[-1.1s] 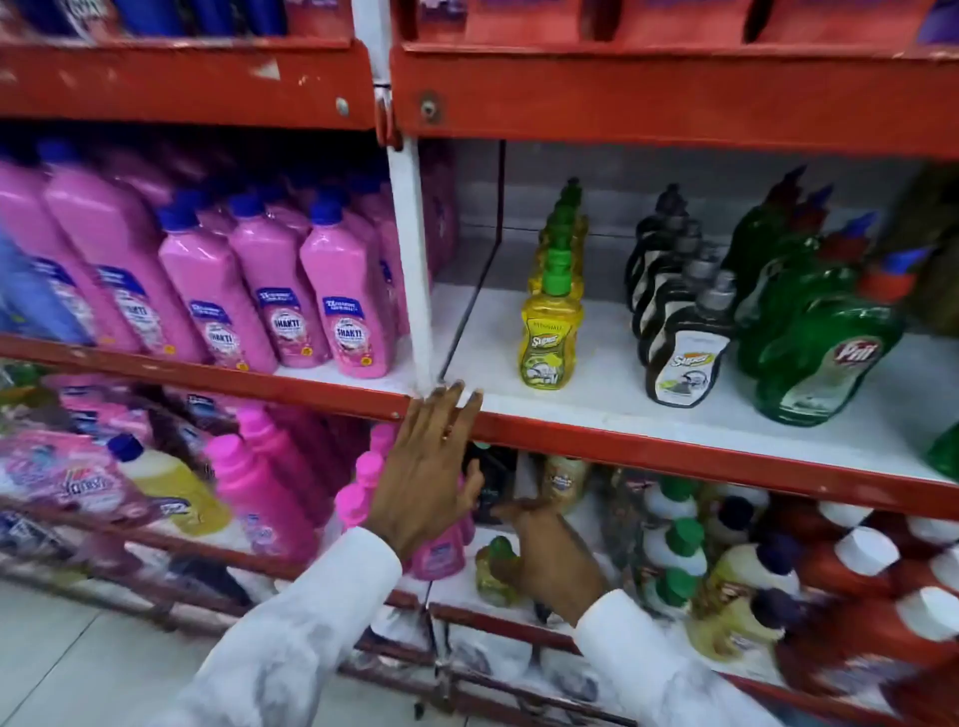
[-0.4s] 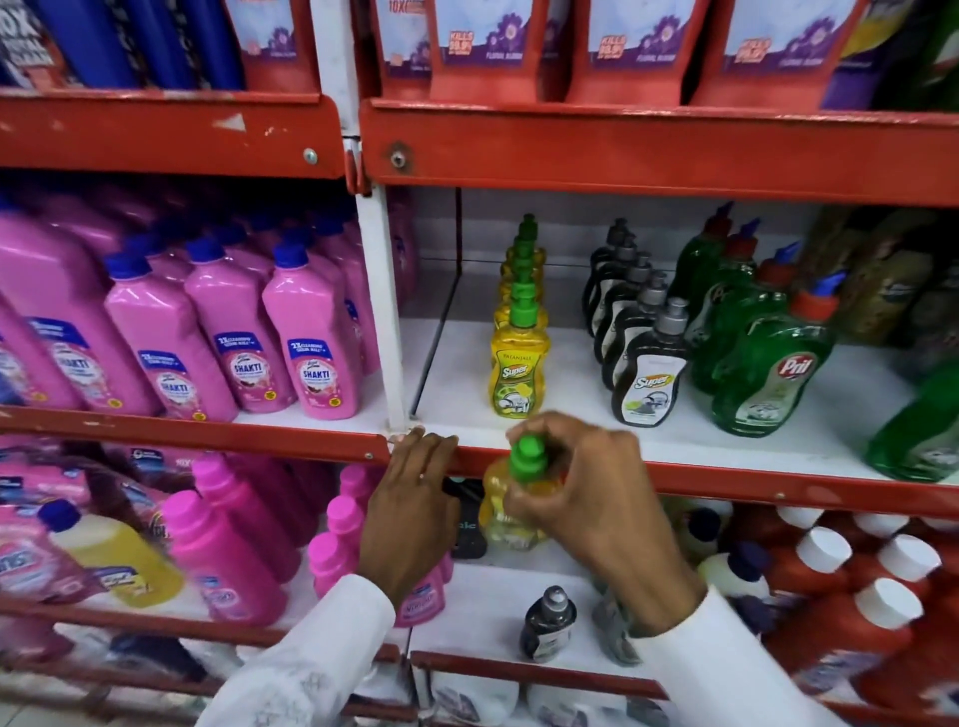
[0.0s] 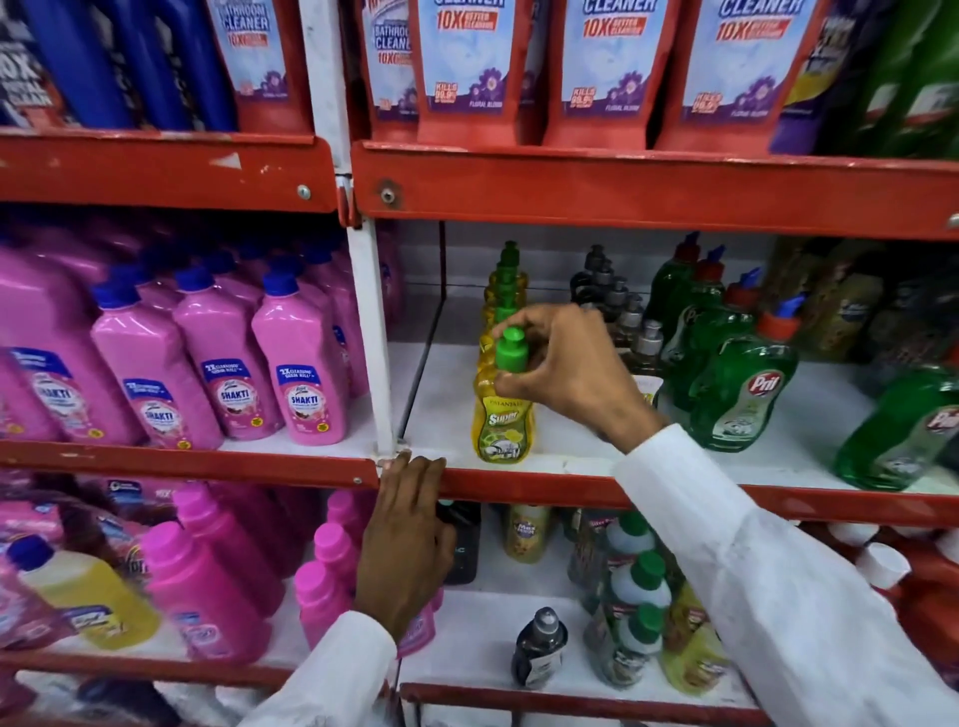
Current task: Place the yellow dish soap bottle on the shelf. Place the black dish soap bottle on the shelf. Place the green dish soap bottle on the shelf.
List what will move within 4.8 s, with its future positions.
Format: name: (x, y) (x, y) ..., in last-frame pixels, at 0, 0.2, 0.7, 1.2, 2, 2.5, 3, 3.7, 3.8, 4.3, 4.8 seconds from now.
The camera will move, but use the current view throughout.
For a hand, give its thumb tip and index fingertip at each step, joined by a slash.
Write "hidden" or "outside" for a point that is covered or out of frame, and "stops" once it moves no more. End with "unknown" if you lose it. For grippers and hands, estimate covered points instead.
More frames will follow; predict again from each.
black dish soap bottle with grey cap: (539, 649) (539, 649) (539, 649) (543, 646) (650, 421) (636, 414) stops
green Pril dish soap bottle: (902, 427) (902, 427) (902, 427) (902, 427) (902, 427) (902, 427) (902, 427) (921, 413) (914, 413) (770, 416) (769, 419)
left hand: (438, 530)/(437, 464) (452, 537)/(435, 464) (494, 534)/(475, 465) (497, 542)/(470, 467) (504, 538)/(472, 467) (508, 536)/(473, 465) (572, 535)/(570, 474) (682, 532)/(681, 490) (684, 530)/(680, 490) (695, 535)/(687, 492) (761, 479)/(733, 426)
right hand: (494, 388)/(496, 342) (484, 396)/(486, 352) (558, 488)/(555, 461) (542, 648)/(534, 622) (642, 384)/(657, 337) (633, 385)/(639, 341) (699, 423)/(708, 394) (874, 424)/outside (872, 420)/(953, 412) (738, 422)/(811, 407) (780, 473)/(785, 430)

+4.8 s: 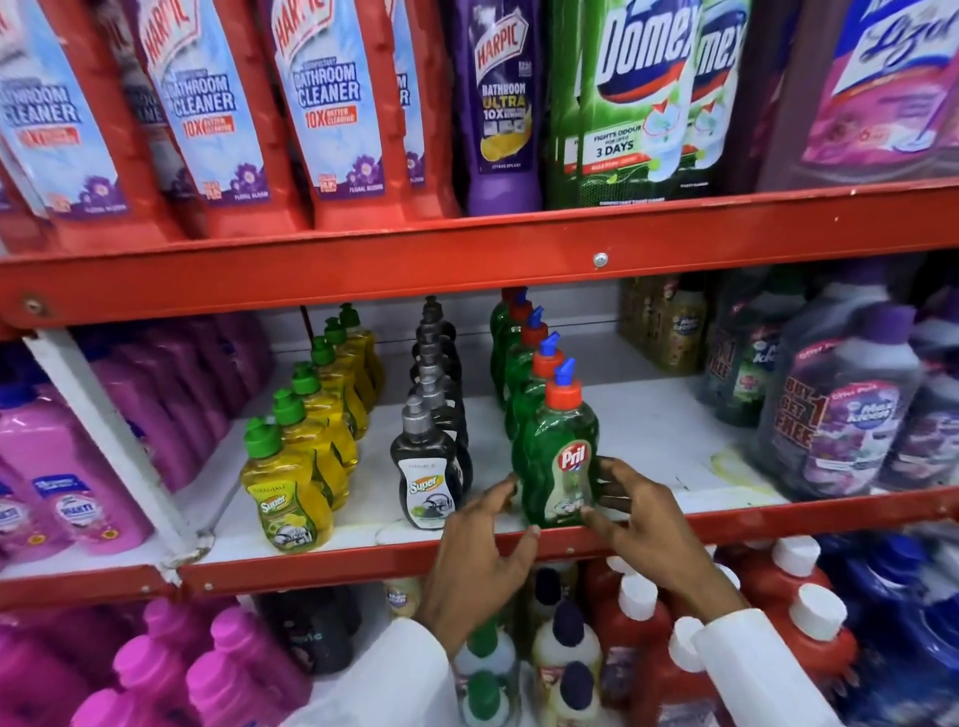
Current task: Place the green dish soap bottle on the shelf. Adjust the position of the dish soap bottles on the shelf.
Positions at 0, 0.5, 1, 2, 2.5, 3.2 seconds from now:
left hand: (541, 525)/(524, 470) (545, 506)/(527, 469) (441, 517)/(436, 486) (434, 517)/(422, 481) (249, 528)/(230, 508) (281, 539)/(281, 500)
right hand: (579, 512)/(584, 464) (575, 511)/(584, 474) (524, 524)/(546, 500) (461, 504)/(465, 481) (340, 532)/(337, 501) (315, 534)/(321, 506)

